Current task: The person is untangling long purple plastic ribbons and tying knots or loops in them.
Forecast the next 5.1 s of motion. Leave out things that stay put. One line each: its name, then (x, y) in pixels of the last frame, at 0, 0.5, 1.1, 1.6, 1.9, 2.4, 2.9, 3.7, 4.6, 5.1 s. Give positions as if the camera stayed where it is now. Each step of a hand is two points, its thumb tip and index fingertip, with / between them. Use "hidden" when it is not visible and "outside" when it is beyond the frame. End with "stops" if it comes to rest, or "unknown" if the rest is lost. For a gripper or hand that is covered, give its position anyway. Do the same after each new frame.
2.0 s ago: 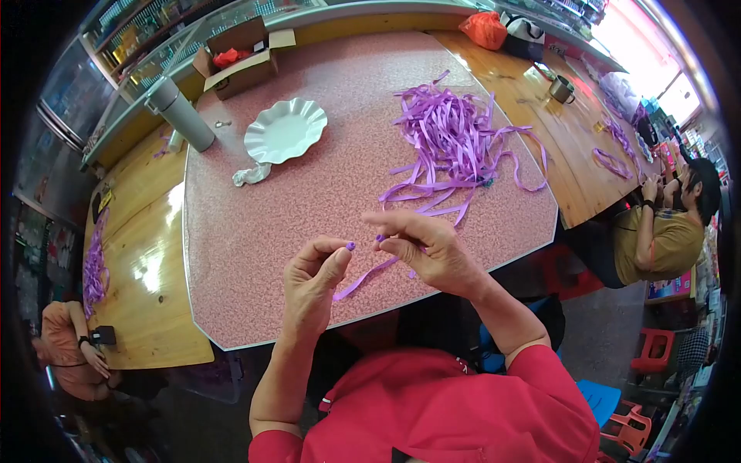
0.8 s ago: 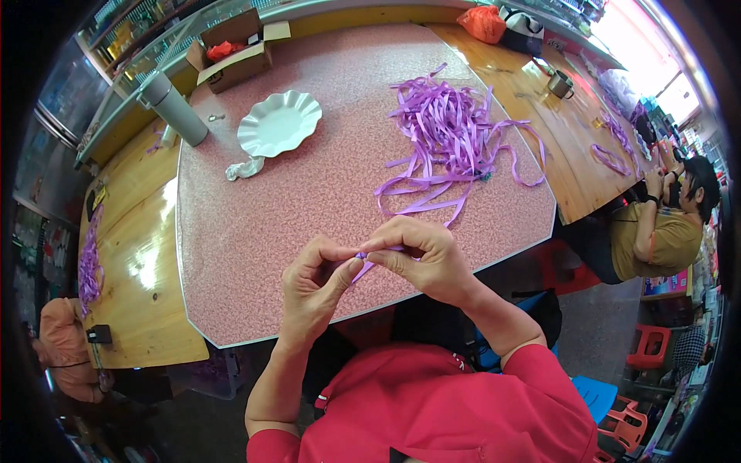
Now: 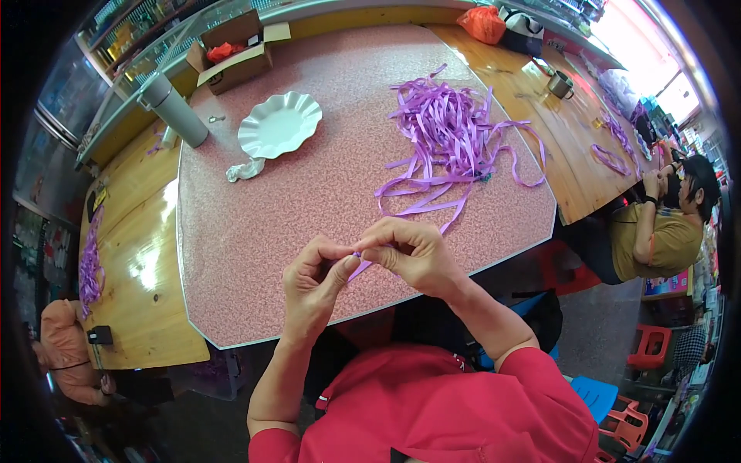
purple ribbon: (361, 265) (360, 256) (360, 260) (346, 266) (263, 246) stops
purple ribbon: (460, 210) (460, 210) (460, 210) (460, 210) (436, 236) (432, 220) (374, 242) (376, 191) (376, 235) (378, 250)
left hand: (359, 260)/(355, 257) (361, 258)/(358, 248) (365, 273)/(359, 269) (323, 250)/(325, 249) (212, 242)/(209, 241) (371, 270)/(371, 241) (354, 244)/(348, 246) (315, 160)/(306, 135) (359, 247)/(358, 232) (353, 251)/(351, 248)
right hand: (365, 258)/(360, 252) (372, 256)/(364, 245) (371, 278)/(366, 268) (374, 257)/(368, 239) (447, 201)/(444, 192) (389, 276)/(392, 266) (375, 250)/(374, 242) (377, 201)/(380, 196) (384, 239)/(386, 230) (382, 254)/(384, 244)

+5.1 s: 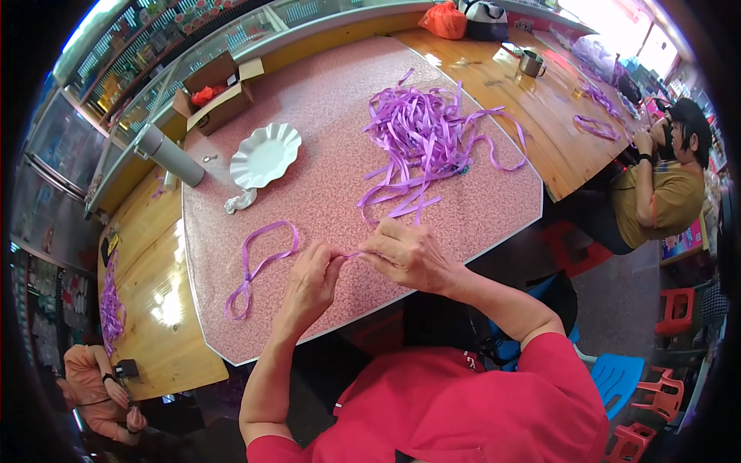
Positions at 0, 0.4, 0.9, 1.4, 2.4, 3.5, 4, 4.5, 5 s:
purple ribbon: (355, 253) (351, 281) (348, 275) (336, 261) (338, 253) (339, 251) (340, 256) (343, 256) (344, 250)
left hand: (342, 260)/(340, 257) (336, 285)/(332, 284) (331, 287)/(334, 292) (316, 275)/(315, 274) (328, 264)/(331, 260) (338, 258)/(338, 255) (341, 262)/(337, 261) (339, 256)/(346, 259) (343, 259)/(346, 255)
right hand: (366, 258)/(367, 249) (362, 285)/(360, 276) (363, 275)/(359, 267) (342, 270)/(347, 266) (342, 261)/(343, 259) (350, 259)/(352, 250) (349, 259)/(348, 256) (350, 259)/(351, 260) (354, 247)/(349, 253)

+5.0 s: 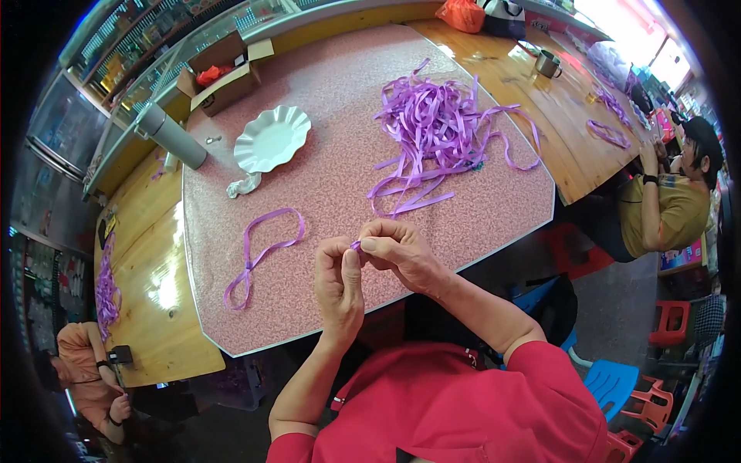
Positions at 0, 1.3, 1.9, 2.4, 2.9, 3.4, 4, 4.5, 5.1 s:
purple ribbon: (357, 244) (361, 233) (369, 233) (362, 236) (365, 245) (372, 248) (388, 254) (402, 262) (407, 261)
left hand: (353, 253)/(356, 248) (361, 242)/(350, 239) (358, 244)/(355, 229) (361, 252)/(353, 242) (360, 252)/(358, 245) (366, 255)/(364, 249) (375, 258)/(374, 254) (378, 262)/(376, 258) (380, 264)/(383, 259)
right hand: (366, 241)/(359, 247) (369, 232)/(366, 233) (373, 226)/(369, 238) (369, 233)/(365, 240) (371, 253)/(369, 244) (379, 255)/(374, 248) (388, 260)/(384, 250) (390, 266)/(385, 256) (396, 266)/(390, 255)

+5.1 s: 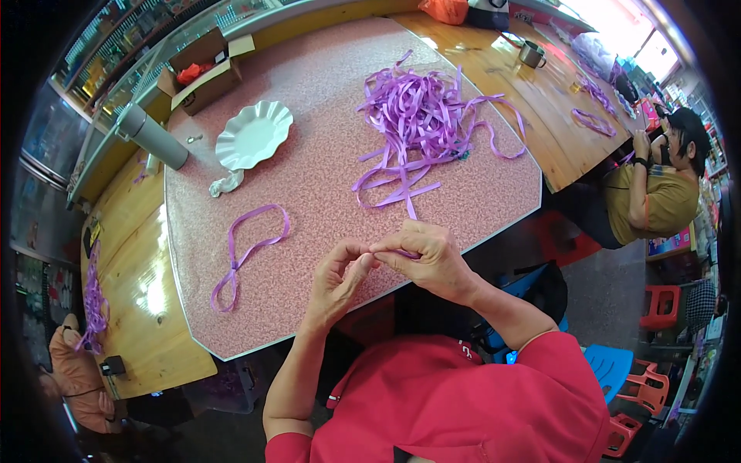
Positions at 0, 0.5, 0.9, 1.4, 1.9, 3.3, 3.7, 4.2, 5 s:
purple ribbon: (396, 252) (398, 254) (382, 255) (383, 270) (408, 253) (378, 227) (389, 230) (389, 230) (413, 217)
left hand: (368, 257)/(371, 252) (370, 257)/(372, 257) (367, 257)/(367, 249) (369, 275)/(368, 268) (393, 286)/(405, 270) (285, 289)/(280, 284) (321, 284)/(317, 283) (306, 278)/(308, 275) (303, 280)/(307, 280)
right hand: (385, 258)/(378, 247) (386, 260)/(381, 249) (392, 257)/(388, 247) (394, 268)/(398, 261) (416, 326)/(416, 320) (474, 152)/(483, 126) (327, 297)/(305, 262) (331, 282)/(322, 274) (340, 261)/(341, 255)

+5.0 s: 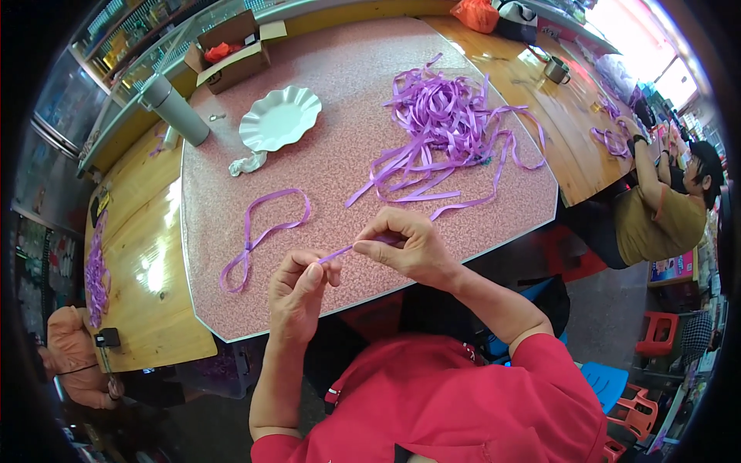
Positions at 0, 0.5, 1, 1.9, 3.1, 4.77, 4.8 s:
purple ribbon: (438, 214) (437, 223) (442, 226) (447, 238) (450, 235) (449, 216) (449, 216)
left hand: (322, 266)/(326, 266) (353, 269)/(353, 260) (347, 266)/(349, 259) (341, 248)/(349, 244) (358, 247)/(363, 244) (361, 250)/(358, 248) (362, 251)/(358, 248)
right hand: (360, 251)/(362, 245) (355, 247)/(360, 262) (354, 249)/(353, 256) (363, 258)/(361, 250) (364, 244)/(361, 247) (381, 250)/(375, 238) (381, 250)/(375, 238)

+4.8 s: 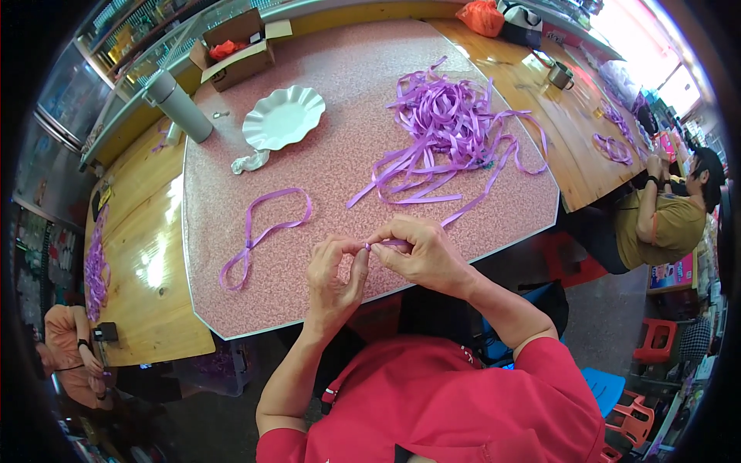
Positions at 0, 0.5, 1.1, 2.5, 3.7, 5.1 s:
purple ribbon: (450, 219) (451, 220) (453, 219) (403, 271) (390, 259) (414, 232)
left hand: (362, 252)/(359, 249) (368, 256)/(364, 253) (367, 260)/(366, 253) (298, 277)/(287, 268) (234, 268)/(238, 279) (417, 245)/(423, 218)
right hand: (381, 251)/(375, 240) (380, 252)/(376, 243) (386, 260)/(377, 249) (395, 250)/(387, 226) (413, 262)/(413, 254) (432, 249)/(429, 232)

